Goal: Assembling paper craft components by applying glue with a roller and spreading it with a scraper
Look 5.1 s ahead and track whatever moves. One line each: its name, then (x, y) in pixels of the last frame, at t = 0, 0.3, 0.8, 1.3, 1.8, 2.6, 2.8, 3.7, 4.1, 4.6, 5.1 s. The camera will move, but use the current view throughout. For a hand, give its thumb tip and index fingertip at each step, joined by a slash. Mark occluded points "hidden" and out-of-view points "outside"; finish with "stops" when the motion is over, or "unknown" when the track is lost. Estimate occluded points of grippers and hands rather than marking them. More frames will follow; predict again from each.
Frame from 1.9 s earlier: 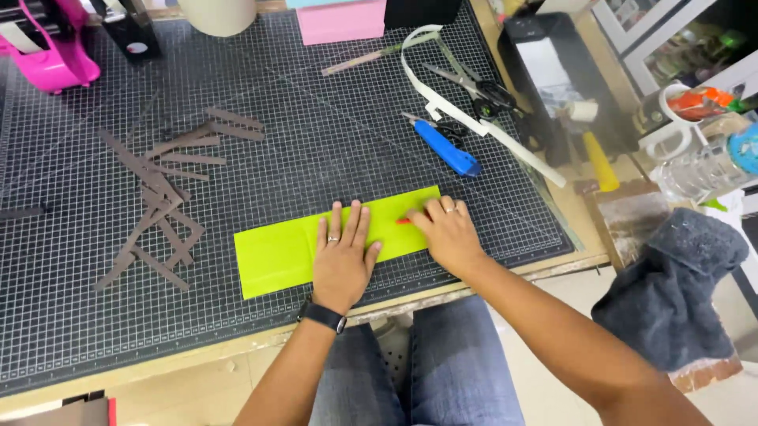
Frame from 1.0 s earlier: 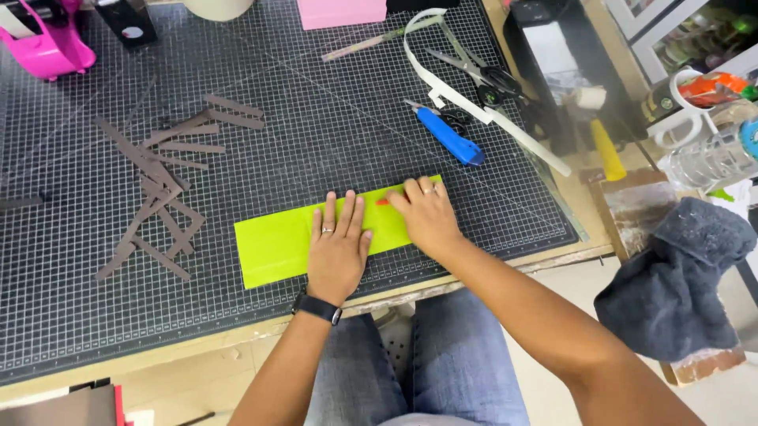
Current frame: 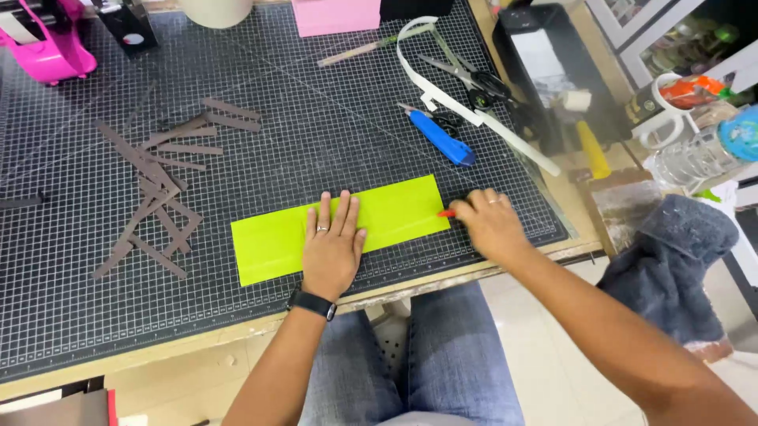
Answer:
lime green paper strip: (339, 230) (339, 230) (338, 221) (352, 210) (350, 206) (350, 209) (351, 206) (348, 204) (352, 206) (356, 187) (364, 177)
red plastic scraper: (449, 213) (473, 195) (412, 208) (412, 255) (406, 262) (429, 239) (429, 229) (417, 230) (418, 233) (410, 235) (398, 240)
left hand: (364, 232)/(357, 198) (387, 230)/(376, 196) (364, 246)/(337, 212) (348, 182)/(346, 151) (350, 190)/(340, 161) (370, 216)/(359, 186) (389, 248)/(372, 210) (385, 246)/(371, 210) (385, 247)/(372, 211) (378, 223)/(378, 190) (372, 202)/(378, 174)
right hand: (464, 216)/(457, 209) (473, 206)/(479, 190) (419, 208)/(419, 205) (423, 252)/(418, 247) (417, 260)/(408, 254) (435, 248)/(434, 236) (435, 241)/(439, 229) (422, 241)/(429, 232) (424, 247)/(431, 237) (420, 231)/(413, 231) (410, 239)/(403, 237)

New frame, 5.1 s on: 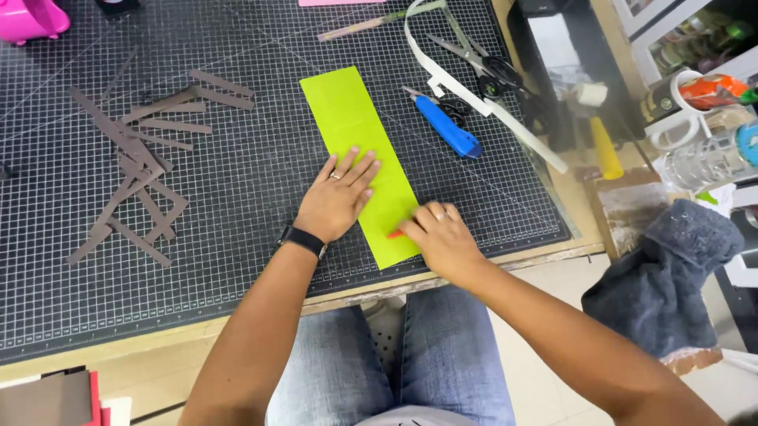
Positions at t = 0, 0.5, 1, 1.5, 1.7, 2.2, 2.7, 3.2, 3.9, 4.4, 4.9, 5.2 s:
red plastic scraper: (398, 234) (420, 243) (370, 189) (366, 189) (391, 245) (393, 256) (384, 190) (358, 195) (372, 190) (373, 188) (389, 185) (384, 187)
left hand: (372, 192)/(380, 163) (374, 194)/(380, 163) (351, 178)/(365, 158) (350, 175)/(362, 153) (351, 174)/(362, 152) (351, 175)/(360, 153) (414, 263)/(417, 242) (415, 261)/(414, 243) (421, 273)/(419, 246) (419, 276)/(421, 248) (410, 282)/(409, 253) (404, 283)/(405, 256)
right hand: (411, 234)/(403, 231) (438, 240)/(426, 235) (386, 192)/(378, 184) (381, 191)/(375, 187) (406, 243)/(398, 238) (407, 258)/(398, 252) (393, 191)/(393, 183) (363, 192)/(365, 187) (390, 190)/(378, 184) (389, 190)/(380, 182) (402, 197)/(402, 188) (397, 201)/(397, 189)

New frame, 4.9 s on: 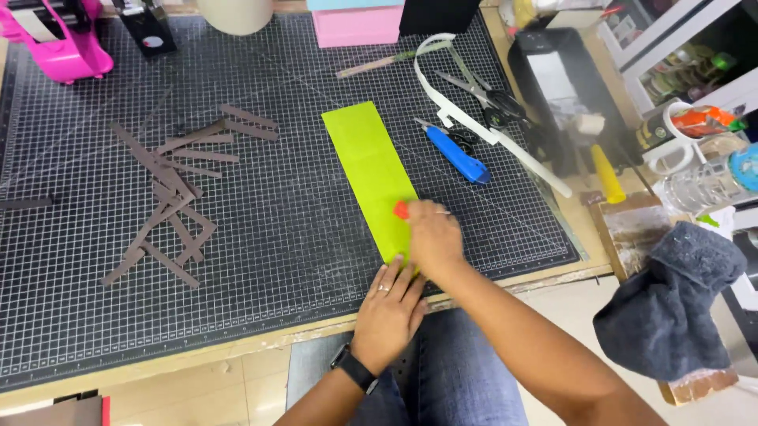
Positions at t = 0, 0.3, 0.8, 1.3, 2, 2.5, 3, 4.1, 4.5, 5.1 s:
lime green paper strip: (381, 191) (381, 191) (381, 191) (381, 191) (381, 191) (381, 191) (381, 191) (379, 179) (384, 163) (389, 163)
red plastic scraper: (403, 211) (398, 212) (428, 202) (397, 204) (409, 269) (412, 269) (416, 258) (407, 254) (408, 221) (390, 209)
left hand: (427, 303)/(425, 275) (421, 305)/(421, 278) (419, 303)/(420, 275) (416, 310)/(419, 283) (415, 311)/(416, 285) (411, 311)/(414, 288) (410, 310)/(415, 287) (412, 308)/(413, 285) (428, 285)/(421, 255) (428, 284)/(423, 252)
right hand: (415, 221)/(415, 213) (411, 226)/(410, 214) (435, 211)/(441, 204) (412, 207)/(405, 200) (427, 268)/(418, 261) (426, 270)/(416, 264) (425, 263)/(422, 253) (420, 254)/(409, 251) (416, 229)/(404, 220) (415, 213)/(396, 203)

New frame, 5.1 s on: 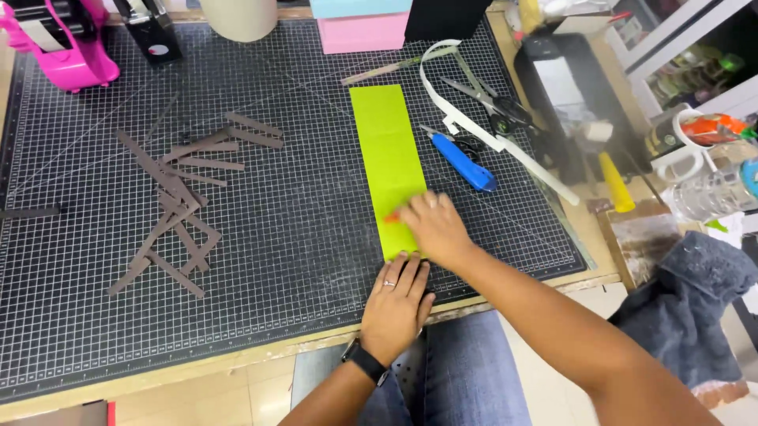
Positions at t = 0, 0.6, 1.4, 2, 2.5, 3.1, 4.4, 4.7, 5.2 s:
red plastic scraper: (394, 218) (385, 192) (407, 248) (391, 194) (400, 233) (406, 247) (406, 217) (400, 244) (396, 221)
right hand: (419, 222)/(401, 212) (403, 190)/(394, 186) (417, 251)/(418, 243) (402, 196)/(398, 188) (417, 237)/(410, 230) (415, 249)/(414, 245) (417, 220)/(416, 215) (414, 245)/(408, 238) (412, 223)/(404, 216)

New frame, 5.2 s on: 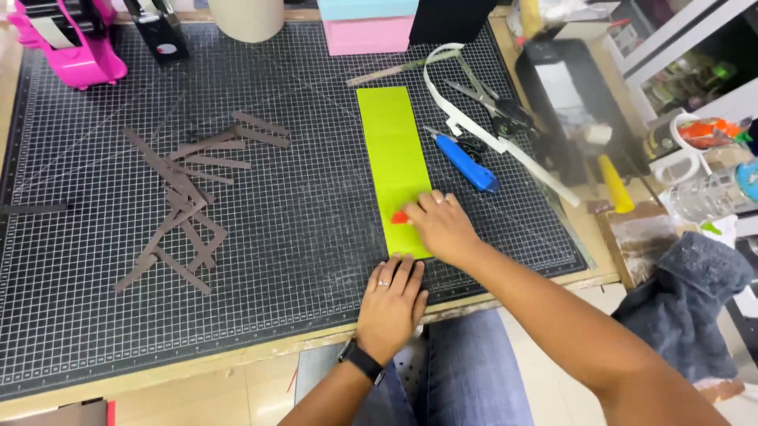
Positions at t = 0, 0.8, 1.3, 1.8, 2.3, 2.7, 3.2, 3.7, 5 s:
red plastic scraper: (400, 218) (407, 239) (415, 243) (407, 176) (415, 214) (438, 219) (460, 229) (446, 188) (445, 246)
left hand: (426, 292)/(422, 264) (426, 289)/(422, 261) (427, 289)/(423, 261) (425, 289)/(422, 261) (426, 291)/(423, 262) (413, 270)/(412, 247) (439, 296)/(437, 260) (391, 206)/(393, 193) (410, 243)/(410, 219)
right hand: (417, 220)/(409, 213) (415, 242)/(416, 237) (424, 247)/(418, 236) (413, 181)/(416, 173) (427, 217)/(424, 208) (435, 220)/(437, 214) (458, 219)/(456, 207) (449, 176)/(443, 167) (438, 237)/(446, 240)

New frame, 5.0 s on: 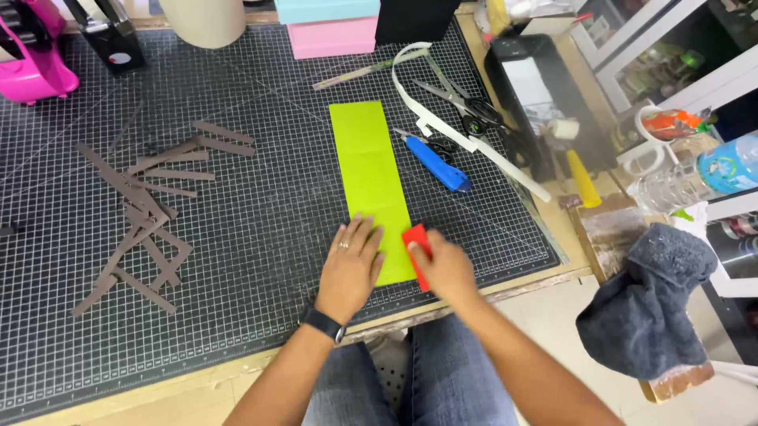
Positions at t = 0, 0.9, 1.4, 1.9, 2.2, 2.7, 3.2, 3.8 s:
red plastic scraper: (419, 253) (405, 229) (390, 207) (375, 210) (360, 214) (361, 219) (362, 213) (424, 233)
left hand: (382, 252)/(382, 228) (382, 259)/(381, 234) (400, 271)/(405, 249) (401, 271)/(404, 249) (398, 269)/(401, 248) (403, 318)/(396, 288) (397, 323)/(395, 292) (351, 228)/(344, 210)
right hand: (411, 245)/(420, 246) (400, 238)/(413, 238) (399, 211)/(393, 199) (383, 212)/(379, 205) (366, 215)/(365, 208) (378, 223)/(368, 216) (380, 217)/(371, 210) (417, 227)/(415, 220)

